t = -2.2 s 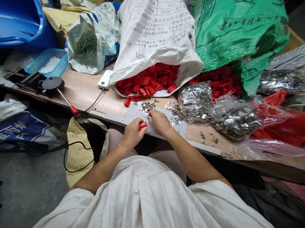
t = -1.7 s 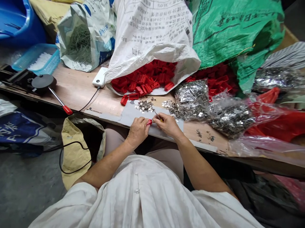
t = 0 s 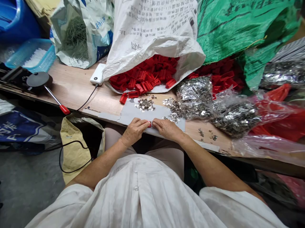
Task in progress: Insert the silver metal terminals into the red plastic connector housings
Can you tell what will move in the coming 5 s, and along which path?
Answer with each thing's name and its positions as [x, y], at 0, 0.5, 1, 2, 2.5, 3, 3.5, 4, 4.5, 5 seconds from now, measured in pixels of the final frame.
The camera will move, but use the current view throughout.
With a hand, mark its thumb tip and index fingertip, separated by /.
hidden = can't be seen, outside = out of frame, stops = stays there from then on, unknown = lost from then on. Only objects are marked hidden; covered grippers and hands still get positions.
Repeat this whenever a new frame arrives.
red plastic connector housing: [149, 124] [147, 124] [148, 125] [93, 132] hidden hidden hidden hidden hidden hidden
red plastic connector housing: [123, 98] [123, 98] [123, 98] [123, 98] [124, 99] [128, 102] [139, 125] [145, 129] [146, 131] [146, 134]
small thin metal pick tool: [152, 124] hidden hidden [162, 121] hidden hidden hidden hidden [160, 120] [161, 125]
left hand: [145, 127]/[152, 124] [146, 126]/[150, 121] [147, 126]/[150, 122] [97, 129]/[95, 121] [126, 107]/[124, 96] [126, 105]/[125, 105] [143, 129]/[136, 121] [147, 135]/[144, 123] [145, 126]/[150, 123] [147, 127]/[147, 130]
right hand: [154, 124]/[154, 128] [155, 124]/[153, 128] [154, 125]/[155, 130] [162, 119]/[160, 125] unknown

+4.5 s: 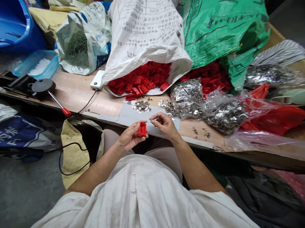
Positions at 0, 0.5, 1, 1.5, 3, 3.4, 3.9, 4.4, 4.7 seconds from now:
red plastic connector housing: [142, 129] [143, 132] [144, 133] [144, 134] [139, 134] [139, 136] [140, 138] [140, 139] [138, 138]
small thin metal pick tool: [155, 119] [156, 123] [157, 126] [156, 125] [147, 128] [144, 131] [144, 134] stops
left hand: [141, 125]/[146, 122] [143, 126]/[143, 129] [145, 127]/[144, 130] [145, 129]/[145, 131] [139, 124]/[145, 127] [139, 125]/[143, 130] [141, 126]/[143, 133] [140, 126]/[142, 132] [137, 127]/[139, 132]
right hand: [151, 120]/[152, 121] [149, 125]/[149, 126] [149, 127]/[150, 129] [148, 129]/[151, 132] [149, 130]/[146, 133] [146, 134]/[146, 140] stops

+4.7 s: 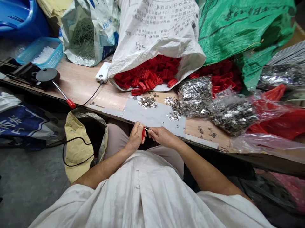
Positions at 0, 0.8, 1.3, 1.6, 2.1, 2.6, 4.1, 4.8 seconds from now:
red plastic connector housing: [143, 133] [138, 124] [149, 121] [153, 121] [152, 121] [154, 122] [152, 123] [150, 123]
small thin metal pick tool: [146, 129] [156, 118] [162, 111] [162, 113] [161, 114] [162, 117] [155, 122] hidden
left hand: [143, 122]/[145, 128] [136, 119]/[140, 120] [152, 124]/[151, 119] [154, 124]/[153, 120] [154, 123]/[153, 120] [153, 126]/[157, 122] [151, 125]/[155, 123] [150, 124]/[153, 118]
right hand: [148, 131]/[150, 138] [148, 111]/[146, 111] [156, 115]/[156, 115] [157, 117]/[156, 118] [157, 118]/[156, 118] [158, 119]/[157, 117] [158, 123]/[156, 124] [159, 123]/[157, 124]

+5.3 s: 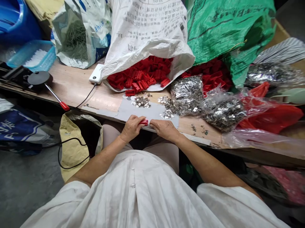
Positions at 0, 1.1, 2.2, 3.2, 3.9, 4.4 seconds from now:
red plastic connector housing: [144, 122] [144, 122] [144, 123] [133, 119] hidden hidden
left hand: [144, 124]/[146, 118] [144, 124]/[146, 118] [145, 124]/[146, 112] [133, 123]/[134, 112] [115, 114]/[112, 103] [129, 96]/[131, 89]
right hand: [152, 125]/[151, 126] [152, 123]/[151, 125] [154, 122]/[152, 124] [158, 122]/[157, 122] [160, 123]/[160, 122] [173, 120]/[169, 119]

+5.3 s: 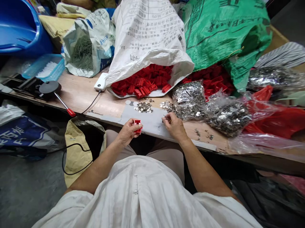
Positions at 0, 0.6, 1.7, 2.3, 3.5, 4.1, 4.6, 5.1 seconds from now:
red plastic connector housing: [137, 127] [145, 132] [147, 136] [147, 136] [145, 145] [141, 136] stops
small thin metal pick tool: hidden [159, 122] [159, 128] [158, 129] [151, 135] [150, 129] [146, 134] [145, 134]
left hand: [143, 126]/[140, 122] [144, 128]/[148, 126] [147, 131]/[145, 133] [147, 131]/[146, 134] [151, 137]/[151, 136] [142, 126]/[148, 129] [141, 127]/[144, 133] [142, 127]/[144, 133]
right hand: [163, 119]/[164, 119] [153, 126]/[154, 127] [151, 130]/[151, 129] [151, 131]/[149, 130] [148, 141]/[148, 140] [151, 132]/[148, 133] [149, 136]/[148, 141] [148, 137]/[148, 140]

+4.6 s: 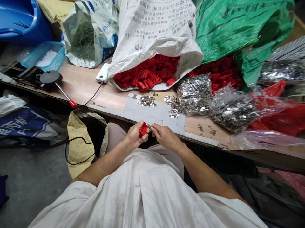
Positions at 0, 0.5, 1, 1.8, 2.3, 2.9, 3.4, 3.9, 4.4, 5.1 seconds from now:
red plastic connector housing: [143, 130] [143, 130] [139, 126] [144, 119] [149, 118] [148, 118] [148, 118] [149, 117] [150, 120] [150, 120]
small thin metal pick tool: [149, 127] [147, 127] hidden hidden [159, 107] [157, 110] [156, 111] [154, 113] [154, 117] [152, 119]
left hand: [144, 120]/[146, 126] [145, 120]/[146, 126] [141, 117]/[141, 121] [145, 121]/[145, 116] [150, 120]/[150, 116] [149, 120]/[150, 116] stops
right hand: [152, 129]/[151, 134] [151, 130]/[150, 133] [150, 109]/[151, 107] [153, 109]/[151, 108] [157, 110]/[155, 110] [154, 113]/[153, 112] [153, 114]/[151, 114] [154, 115]/[151, 115] [156, 117]/[154, 120] [154, 118]/[154, 121]

